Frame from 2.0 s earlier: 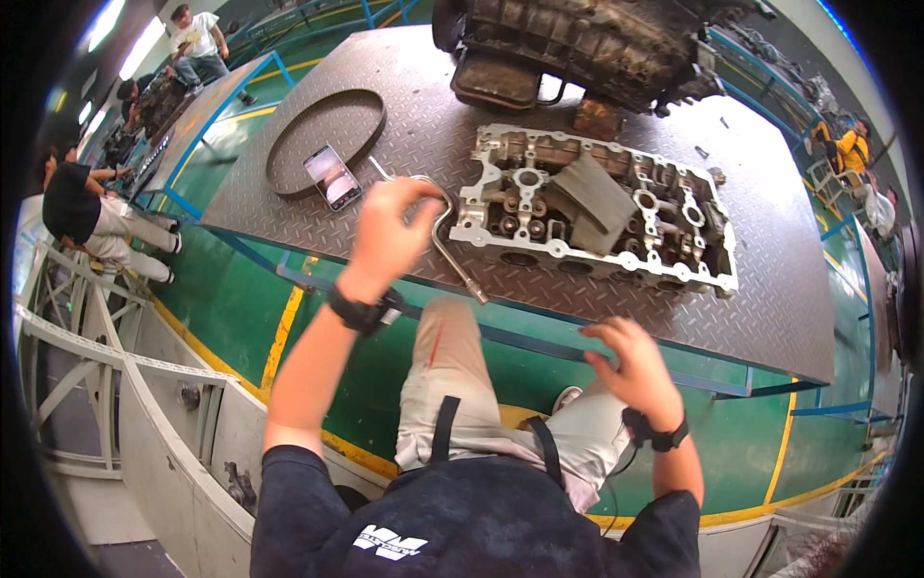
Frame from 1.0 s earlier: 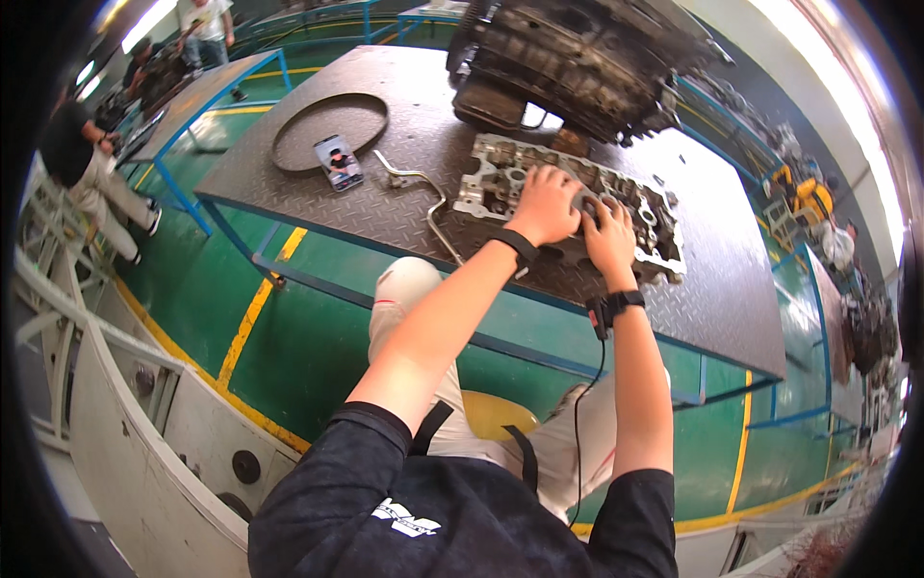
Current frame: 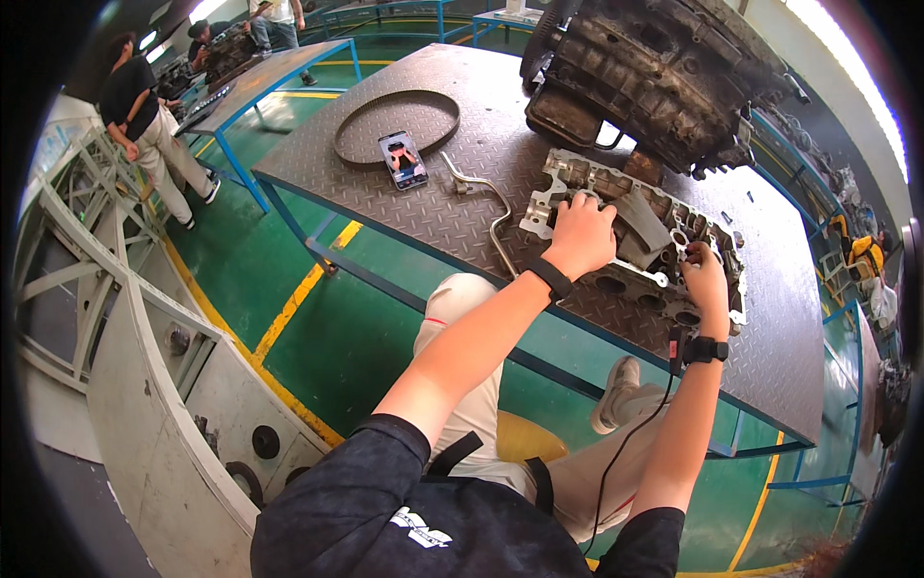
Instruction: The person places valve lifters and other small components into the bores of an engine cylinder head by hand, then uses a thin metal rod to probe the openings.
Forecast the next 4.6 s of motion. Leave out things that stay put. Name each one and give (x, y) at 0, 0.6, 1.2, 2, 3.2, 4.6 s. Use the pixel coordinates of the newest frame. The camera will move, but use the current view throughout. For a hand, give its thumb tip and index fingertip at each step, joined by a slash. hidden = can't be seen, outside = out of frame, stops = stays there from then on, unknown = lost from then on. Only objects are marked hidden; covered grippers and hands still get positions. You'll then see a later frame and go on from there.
left hand: (606, 229)/(607, 210) (603, 220)/(601, 202) (609, 217)/(606, 213) (587, 207)/(580, 196) (546, 199)/(531, 174) (499, 161)/(486, 151)
right hand: (685, 261)/(688, 245) (683, 259)/(683, 248) (686, 252)/(686, 249) (717, 260)/(729, 254) (731, 304)/(736, 292) (722, 298)/(730, 288)

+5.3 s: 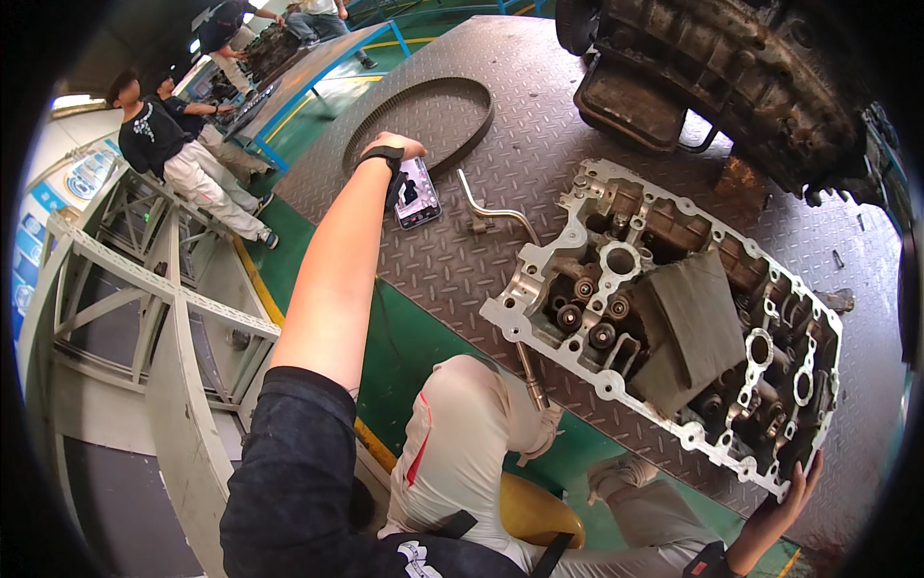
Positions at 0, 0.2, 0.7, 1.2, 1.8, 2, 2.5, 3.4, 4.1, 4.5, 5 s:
left hand: (414, 150)/(389, 147) (415, 153)/(380, 138) (415, 152)/(377, 132) (421, 149)/(391, 127) (421, 158)/(404, 150) (420, 155)/(397, 146) (420, 158)/(406, 154) (425, 152)/(387, 133) (552, 203)/(542, 157) (660, 364)/(673, 305) (653, 370)/(668, 329)
right hand: (794, 477)/(806, 455) (797, 476)/(808, 455) (788, 476)/(806, 453) (790, 476)/(804, 455) (788, 480)/(806, 454) (782, 486)/(804, 456) (780, 488)/(804, 455) (781, 482)/(803, 453) (813, 433)/(830, 413) (743, 416)/(766, 378) (722, 395)/(734, 380)

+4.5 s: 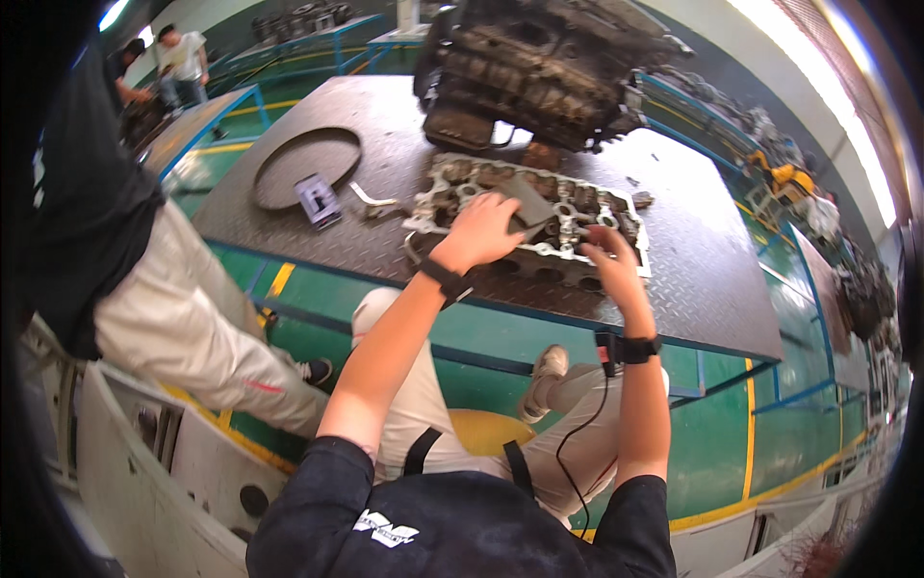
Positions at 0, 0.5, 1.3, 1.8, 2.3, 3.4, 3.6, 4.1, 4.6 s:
left hand: (520, 234)/(515, 204) (518, 243)/(517, 218) (497, 193)/(528, 164) (470, 183)/(475, 170) (454, 203)/(457, 197) stops
right hand: (583, 243)/(588, 226) (565, 241)/(568, 232) (586, 241)/(589, 224) (586, 249)/(598, 236) (592, 247)/(598, 236) (591, 252)/(599, 242) (591, 252)/(600, 241) (594, 249)/(603, 238) (605, 242)/(611, 230)

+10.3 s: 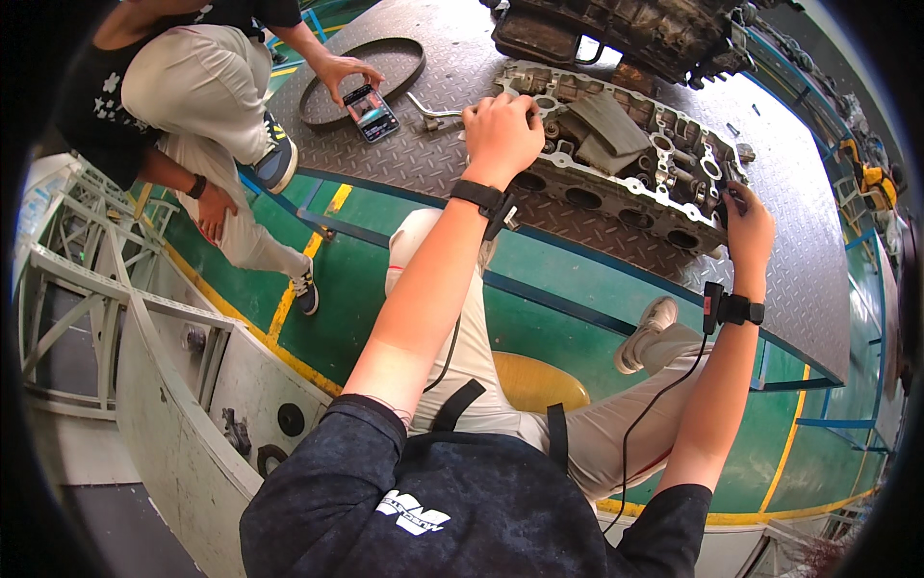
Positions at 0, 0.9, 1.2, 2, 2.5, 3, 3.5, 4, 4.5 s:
left hand: (533, 115)/(531, 108) (534, 115)/(531, 108) (532, 116)/(531, 109) (537, 115)/(534, 108) (531, 115)/(528, 108) (540, 113)/(539, 105) (565, 142)/(569, 131) (566, 143)/(566, 135) (566, 144)/(564, 138)
right hand: (727, 191)/(729, 180) (725, 193)/(724, 187) (724, 194)/(722, 188) (726, 191)/(726, 193) (720, 192)/(721, 193) (739, 182)/(744, 189) (738, 192)/(740, 197) (722, 198)/(720, 160) (719, 194)/(721, 185)

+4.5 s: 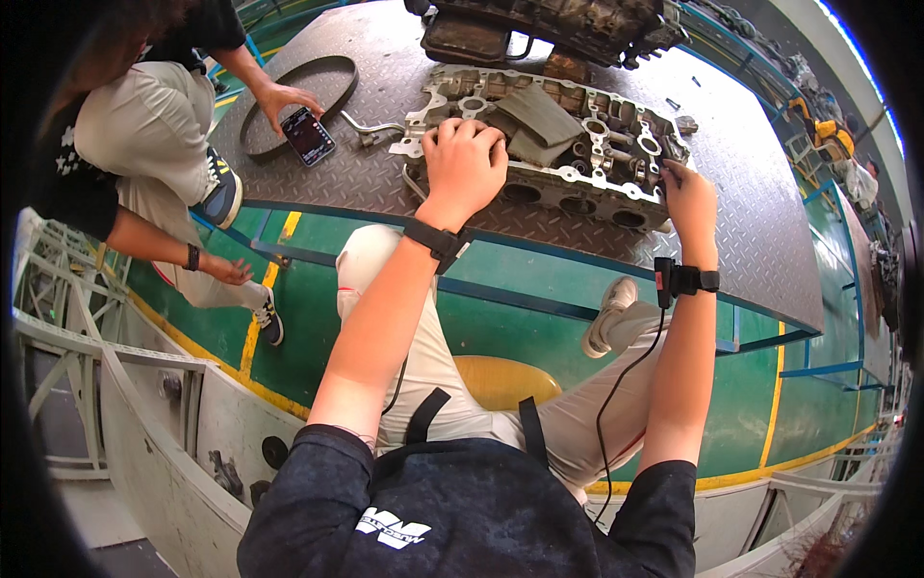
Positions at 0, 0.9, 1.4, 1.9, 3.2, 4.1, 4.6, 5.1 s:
right hand: (664, 170)/(665, 161) (667, 168)/(665, 167) (654, 166)/(657, 160) (647, 172)/(647, 160) (614, 159)/(622, 157) (626, 160)/(643, 148) (634, 166)/(644, 155) (635, 167)/(644, 154)

